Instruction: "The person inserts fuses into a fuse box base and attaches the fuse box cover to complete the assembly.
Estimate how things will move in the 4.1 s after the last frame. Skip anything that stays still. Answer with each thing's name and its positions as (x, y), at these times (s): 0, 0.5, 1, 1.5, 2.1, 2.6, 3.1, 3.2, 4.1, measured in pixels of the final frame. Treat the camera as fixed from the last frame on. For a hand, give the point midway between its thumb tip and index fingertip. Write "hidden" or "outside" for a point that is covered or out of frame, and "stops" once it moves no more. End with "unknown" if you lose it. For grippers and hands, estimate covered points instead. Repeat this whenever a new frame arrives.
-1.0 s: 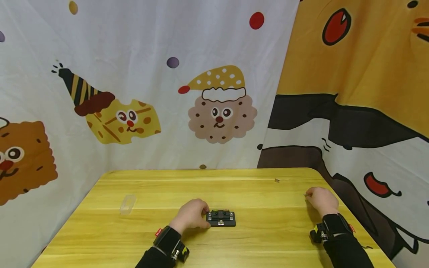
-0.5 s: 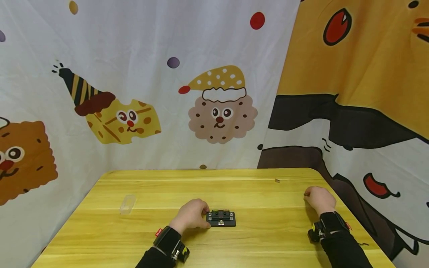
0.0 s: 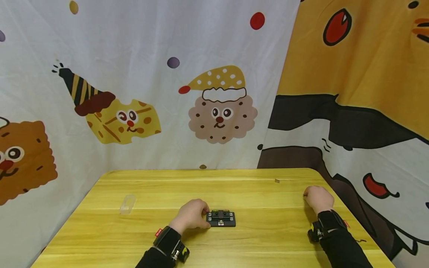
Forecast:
small yellow fuse: hidden hidden hidden hidden (279, 193) (259, 196) (241, 201) (237, 202) (215, 214)
right hand: (309, 198) (309, 198) (310, 196) (308, 195) (282, 192) (261, 194) (242, 199) (238, 200) (216, 213)

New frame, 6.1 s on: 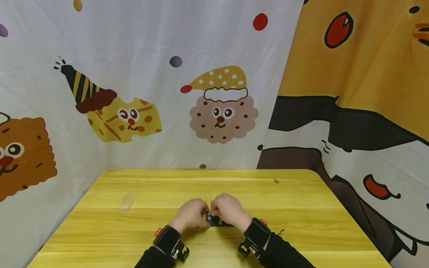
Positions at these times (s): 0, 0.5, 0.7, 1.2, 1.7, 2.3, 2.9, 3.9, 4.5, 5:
right hand: (215, 216) (215, 215) (215, 215) (215, 215) (230, 201) (268, 181) (278, 182) (279, 178) stops

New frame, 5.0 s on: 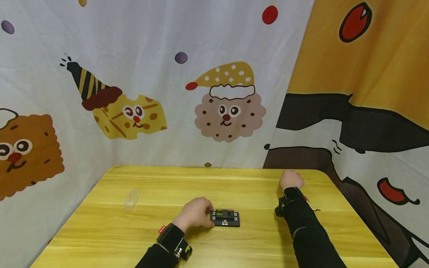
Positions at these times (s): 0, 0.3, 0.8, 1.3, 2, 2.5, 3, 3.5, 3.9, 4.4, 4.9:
small reddish-brown fuse: hidden hidden hidden hidden hidden (271, 176) (257, 184) (242, 196) (236, 207) (231, 212) (230, 215)
right hand: (288, 180) (286, 181) (286, 180) (289, 179) (283, 175) (274, 175) (259, 183) (245, 196) (238, 206) (234, 213) (232, 215)

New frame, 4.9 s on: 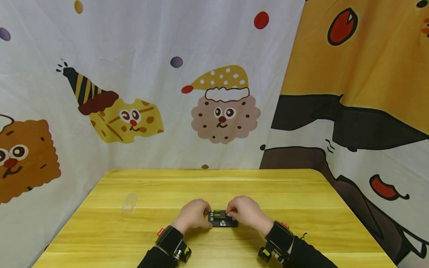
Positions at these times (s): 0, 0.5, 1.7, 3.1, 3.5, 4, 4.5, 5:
left hand: (212, 222) (212, 222) (212, 222) (213, 222) (213, 223) (213, 223) (213, 223) (198, 213)
right hand: (229, 216) (229, 217) (230, 217) (234, 216) (237, 220) stops

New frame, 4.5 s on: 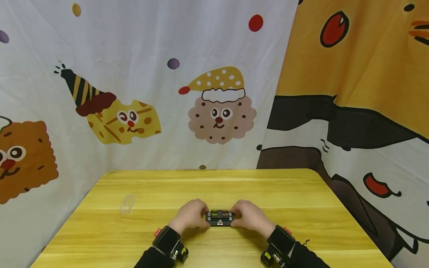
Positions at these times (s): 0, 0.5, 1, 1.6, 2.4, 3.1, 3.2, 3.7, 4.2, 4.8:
clear plastic fuse box cover: (127, 204) (127, 204) (127, 204) (128, 203) (130, 202) (165, 198) (170, 199) (194, 203) (211, 207) (219, 209)
left hand: (210, 221) (196, 212) (166, 201) (136, 200) (128, 208) (163, 200) (168, 200) (193, 205) (210, 209) (219, 211)

